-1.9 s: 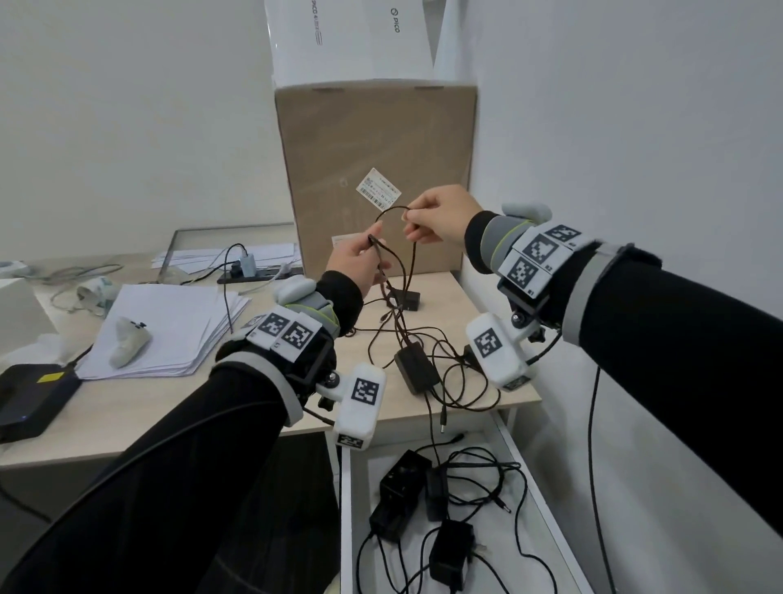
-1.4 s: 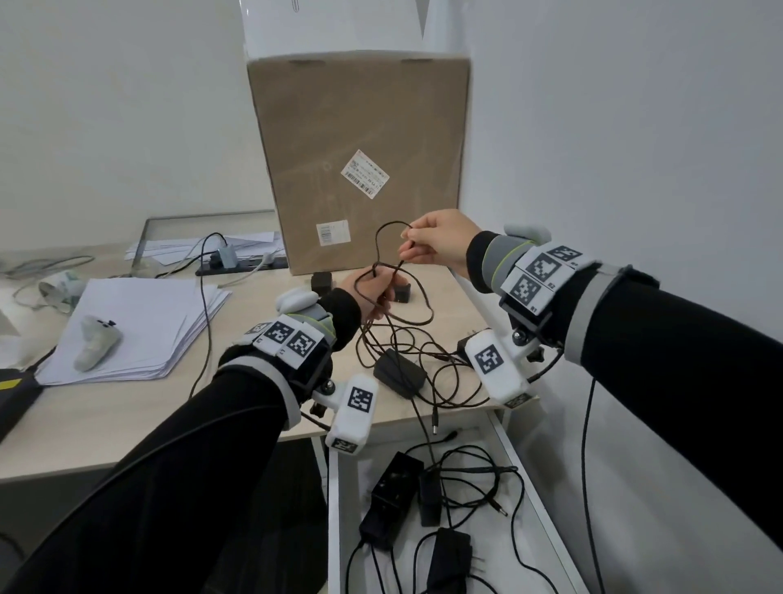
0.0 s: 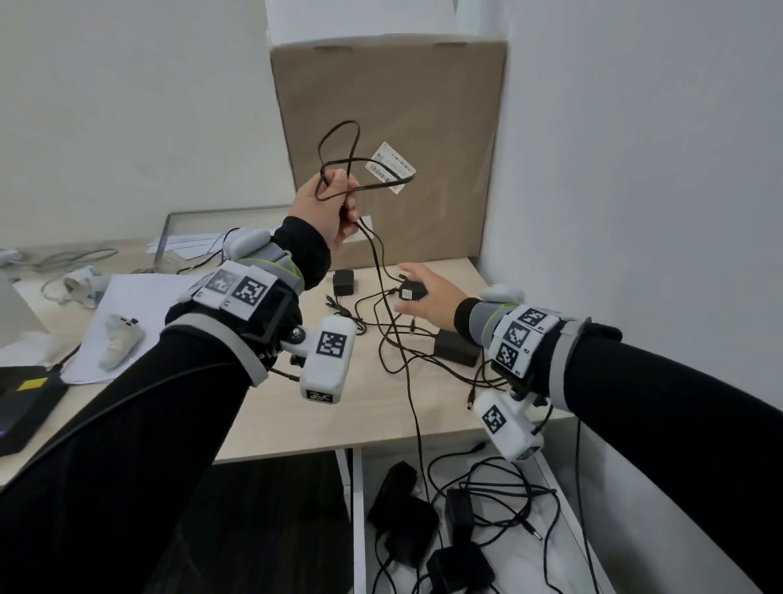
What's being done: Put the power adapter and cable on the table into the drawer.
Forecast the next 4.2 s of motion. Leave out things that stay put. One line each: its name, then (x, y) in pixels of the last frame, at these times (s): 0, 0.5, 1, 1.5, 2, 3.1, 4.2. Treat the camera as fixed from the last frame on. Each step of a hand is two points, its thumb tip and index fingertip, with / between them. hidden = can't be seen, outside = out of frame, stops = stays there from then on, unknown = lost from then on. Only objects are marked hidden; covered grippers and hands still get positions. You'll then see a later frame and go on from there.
black power brick with cable: (456, 348) (456, 348) (456, 348) (456, 348) (456, 348) (456, 348) (443, 326)
black power brick with cable: (542, 381) (542, 381) (542, 381) (542, 381) (542, 381) (542, 381) (524, 343)
looped black cable: (352, 174) (364, 218) (429, 393) (459, 466) (471, 477) (494, 485) (494, 485)
left hand: (341, 172)/(352, 186) (351, 219)/(360, 235) (401, 389)/(420, 417) (423, 515)/(448, 475) (466, 500)/(473, 505) (439, 464)/(451, 466) (452, 339)/(427, 334)
right hand: (393, 307)/(400, 273) (423, 314)/(418, 328) (488, 420)/(487, 432) (508, 513)/(491, 496) (496, 504)/(493, 493) (493, 488)/(496, 482) (515, 351)/(525, 342)

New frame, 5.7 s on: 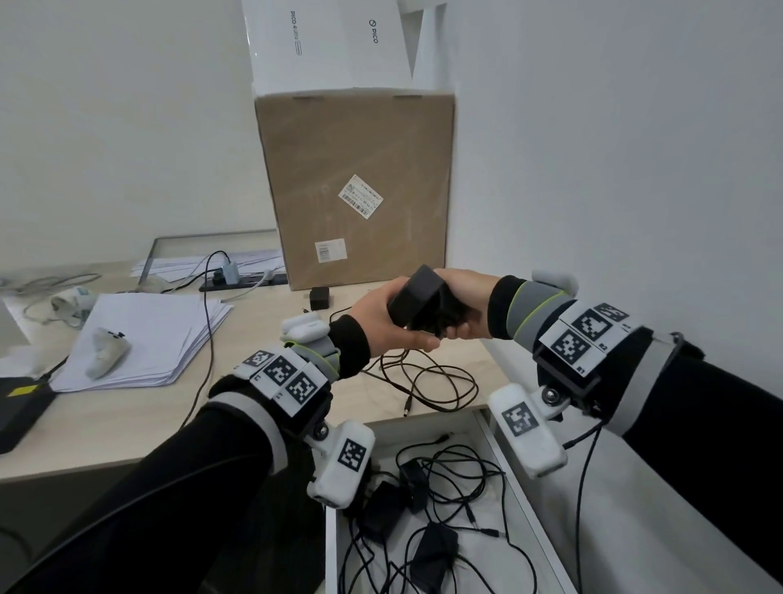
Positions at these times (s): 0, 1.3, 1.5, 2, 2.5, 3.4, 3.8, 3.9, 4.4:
black power brick with cable: (414, 296) (235, 174) (245, 203) (301, 279) (366, 380) (420, 529) stops
black power brick with cable: (443, 309) (272, 165) (281, 199) (331, 295) (398, 420) outside stops
left hand: (439, 344)/(432, 294) (297, 190)/(283, 185) (303, 219)/(287, 209) (347, 299)/(327, 280) (393, 409)/(371, 377) (399, 430)/(388, 440) (404, 402)/(402, 406) (412, 405)/(410, 415) (413, 407)/(418, 417)
right hand: (426, 281)/(421, 308) (439, 396)/(447, 404) (445, 396)/(463, 397) (447, 478)/(454, 492) (455, 411)/(462, 427) (447, 467)/(444, 464) (440, 486)/(440, 481) (440, 488)/(438, 478) (450, 424)/(446, 427)

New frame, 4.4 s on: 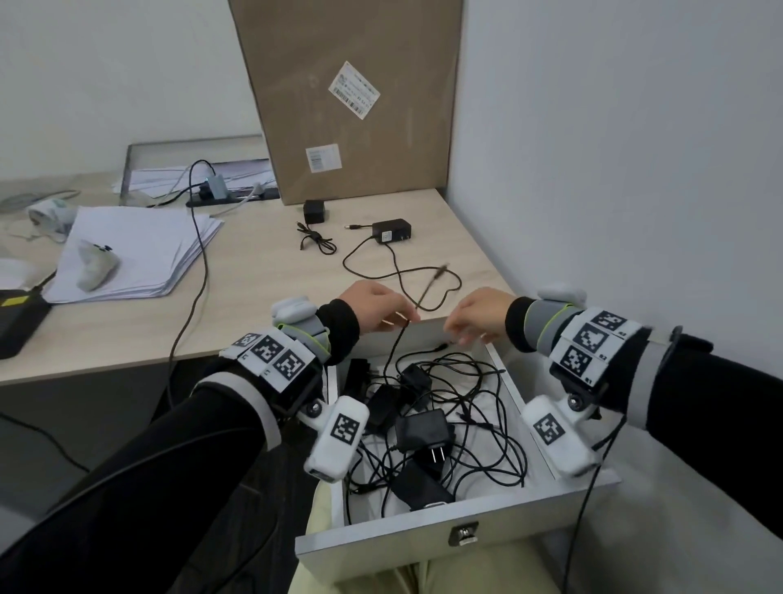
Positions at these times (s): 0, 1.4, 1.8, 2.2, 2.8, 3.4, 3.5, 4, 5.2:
black adapter with white label and cable: (391, 230) (391, 230) (391, 230) (391, 230) (388, 227) (394, 231) (396, 232) (419, 242) (460, 309)
small black cube adapter with bundled cable: (314, 211) (314, 211) (314, 211) (314, 211) (320, 202) (315, 228) (316, 232) (336, 227) (387, 383)
left hand: (412, 307)/(417, 316) (398, 388)/(401, 377) (395, 354)/(403, 353) (347, 242)/(363, 246) (327, 204)/(318, 197) (327, 225)/(315, 221) (323, 227)/(315, 222) (347, 216)/(339, 208) (395, 364)/(393, 368)
right hand: (449, 326)/(445, 329) (449, 388)/(454, 386) (445, 328)/(450, 334) (420, 229)/(423, 238) (400, 235)/(396, 224) (401, 241)/(405, 230) (405, 241)/(409, 230) (421, 250)/(431, 238) (458, 321)/(477, 318)

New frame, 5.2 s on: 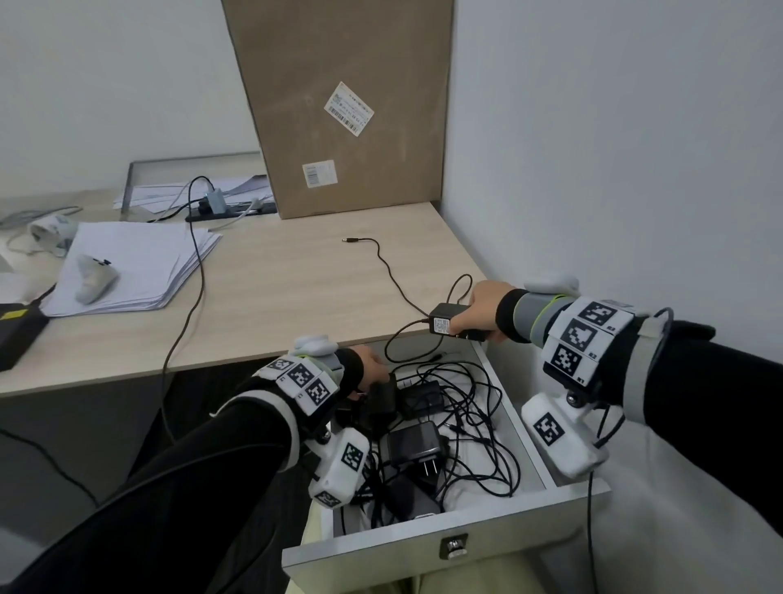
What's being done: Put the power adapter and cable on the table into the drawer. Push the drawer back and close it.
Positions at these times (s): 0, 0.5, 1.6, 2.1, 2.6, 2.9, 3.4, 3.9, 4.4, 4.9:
black adapter with white label and cable: (450, 320) (455, 313) (429, 271) (432, 243) (431, 323) (440, 361) (431, 431) (431, 431) (431, 431) hidden
white desk drawer: (434, 463) (434, 463) (434, 463) (434, 463) (434, 463) (434, 463) (434, 463) (428, 457) (414, 426) (403, 367)
left hand: (387, 375)/(386, 379) (416, 330)/(407, 298) (408, 217)/(413, 229) (389, 164)/(400, 183) (393, 267)/(398, 277) (400, 334)/(394, 329) (391, 358)/(393, 352) (404, 366)/(413, 367) (360, 364)/(371, 368) (366, 396)/(371, 382)
right hand: (448, 331)/(468, 329) (452, 328)/(470, 320) (424, 278)/(415, 259) (411, 222)/(414, 242) (409, 316)/(422, 306) (417, 371)/(440, 358) (430, 377)/(439, 382) (460, 519)/(462, 531) (419, 459)/(430, 452) (398, 392)/(406, 376)

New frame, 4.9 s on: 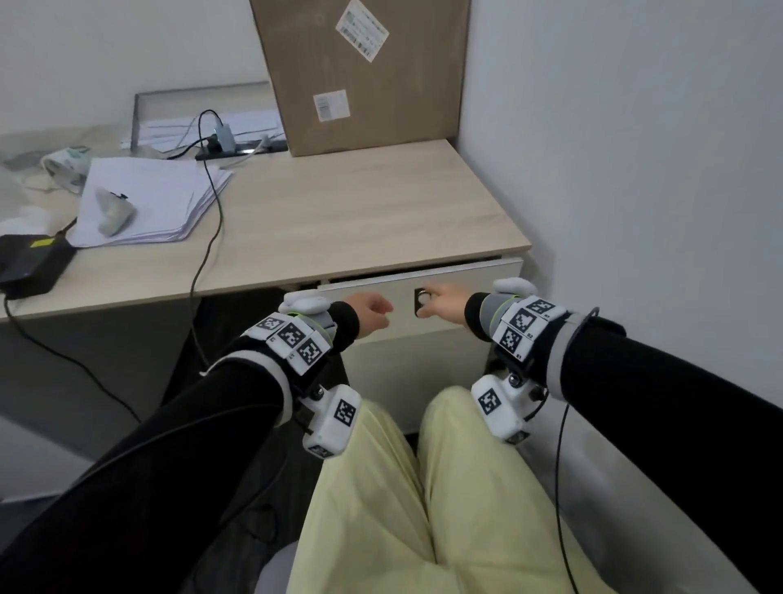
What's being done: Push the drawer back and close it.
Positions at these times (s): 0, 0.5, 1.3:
left hand: (385, 319)/(389, 308) (376, 310)/(369, 287) (371, 310)/(372, 286)
right hand: (416, 315)/(423, 303) (428, 300)/(433, 286) (414, 284)/(412, 302)

